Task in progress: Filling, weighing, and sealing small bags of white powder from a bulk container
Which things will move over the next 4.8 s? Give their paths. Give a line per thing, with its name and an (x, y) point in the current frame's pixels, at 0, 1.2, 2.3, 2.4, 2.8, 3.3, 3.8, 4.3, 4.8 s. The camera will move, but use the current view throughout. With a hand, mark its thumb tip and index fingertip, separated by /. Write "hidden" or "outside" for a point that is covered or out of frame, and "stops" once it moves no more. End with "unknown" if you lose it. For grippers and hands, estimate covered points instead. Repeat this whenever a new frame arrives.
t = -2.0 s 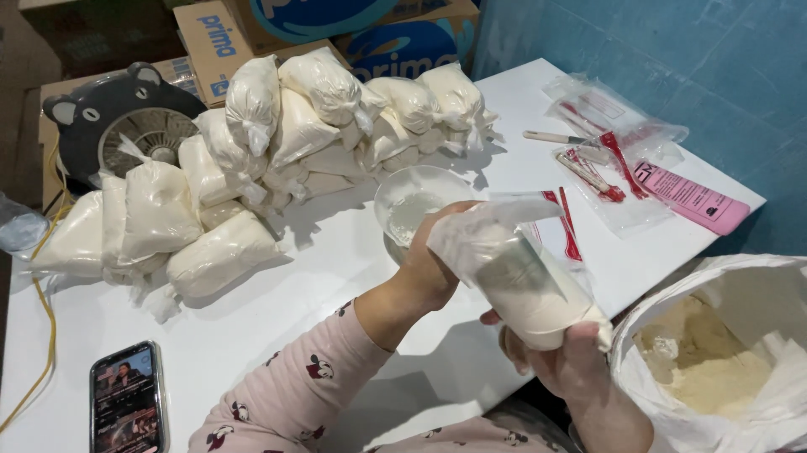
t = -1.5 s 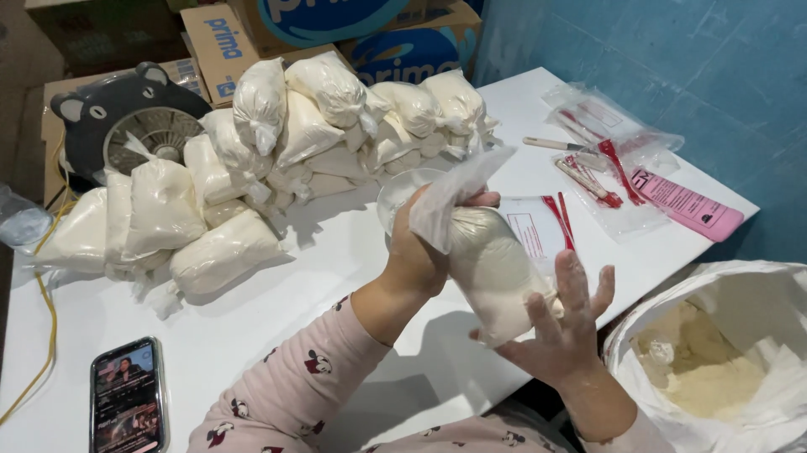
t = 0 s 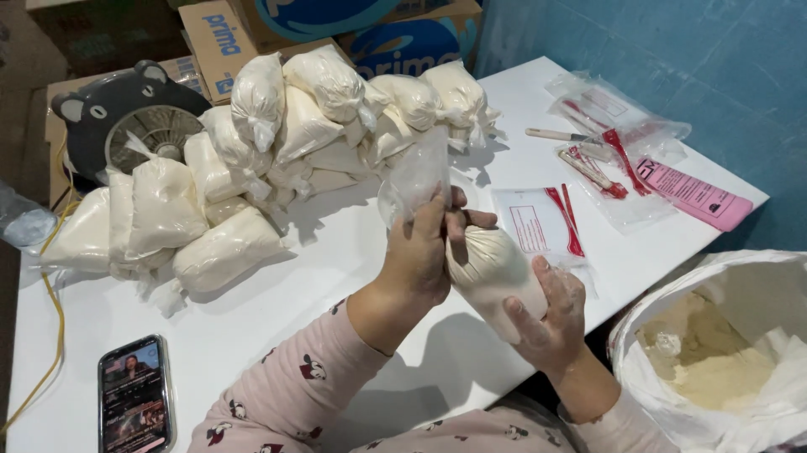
small clear plastic bag of white powder: (493, 274) (509, 322) (517, 322) (512, 316) (514, 303) (500, 304) (502, 304) (495, 304) (496, 313)
left hand: (440, 188)/(461, 200) (541, 299)/(534, 320) (540, 282)/(547, 291) (530, 269)/(539, 280) (528, 262)/(534, 258) (522, 252)/(525, 255) (519, 276)/(526, 267) (507, 267)/(500, 269) (518, 269)/(519, 258)
right hand: (497, 297)/(519, 291) (554, 278)/(526, 302) (555, 298)/(560, 290) (549, 292)/(555, 279) (551, 287)/(555, 288) (514, 286)/(519, 289) (536, 276)/(531, 260) (522, 298)/(520, 292) (516, 303)/(514, 291)

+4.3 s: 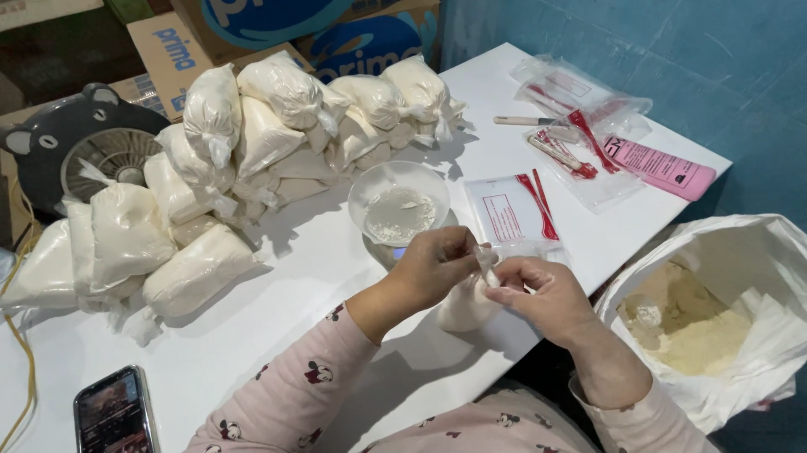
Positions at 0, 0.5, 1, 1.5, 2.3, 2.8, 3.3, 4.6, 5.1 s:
small clear plastic bag of white powder: (469, 299) (468, 309) (468, 313) (464, 312) (477, 314) hidden hidden (471, 327) (463, 318)
left hand: (477, 261)/(471, 265) (485, 264)/(485, 253) (489, 264)/(491, 253) (487, 290)/(489, 268) (499, 280)/(498, 256) (498, 288)/(504, 248) (491, 294)/(514, 236) (494, 288)/(467, 202) (481, 279)/(475, 227)
right hand: (495, 291)/(493, 285) (489, 297)/(485, 285) (483, 302)/(484, 291) (491, 293)/(491, 281) (500, 284)/(504, 272) (499, 286)/(500, 275) (503, 284)/(498, 272) (480, 294)/(499, 283) (490, 296)/(502, 276)

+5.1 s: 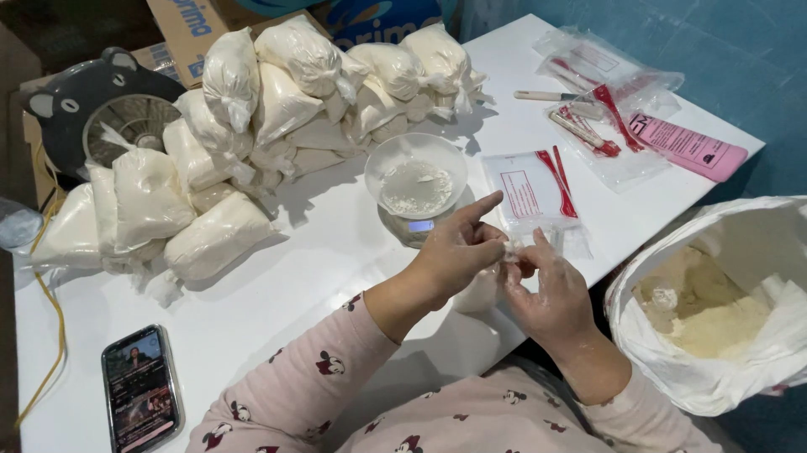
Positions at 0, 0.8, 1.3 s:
left hand: (500, 249)/(495, 198) (513, 259)/(513, 244) (508, 262)/(515, 236)
right hand: (508, 266)/(523, 245) (518, 261)/(518, 249) (533, 252)/(531, 245)

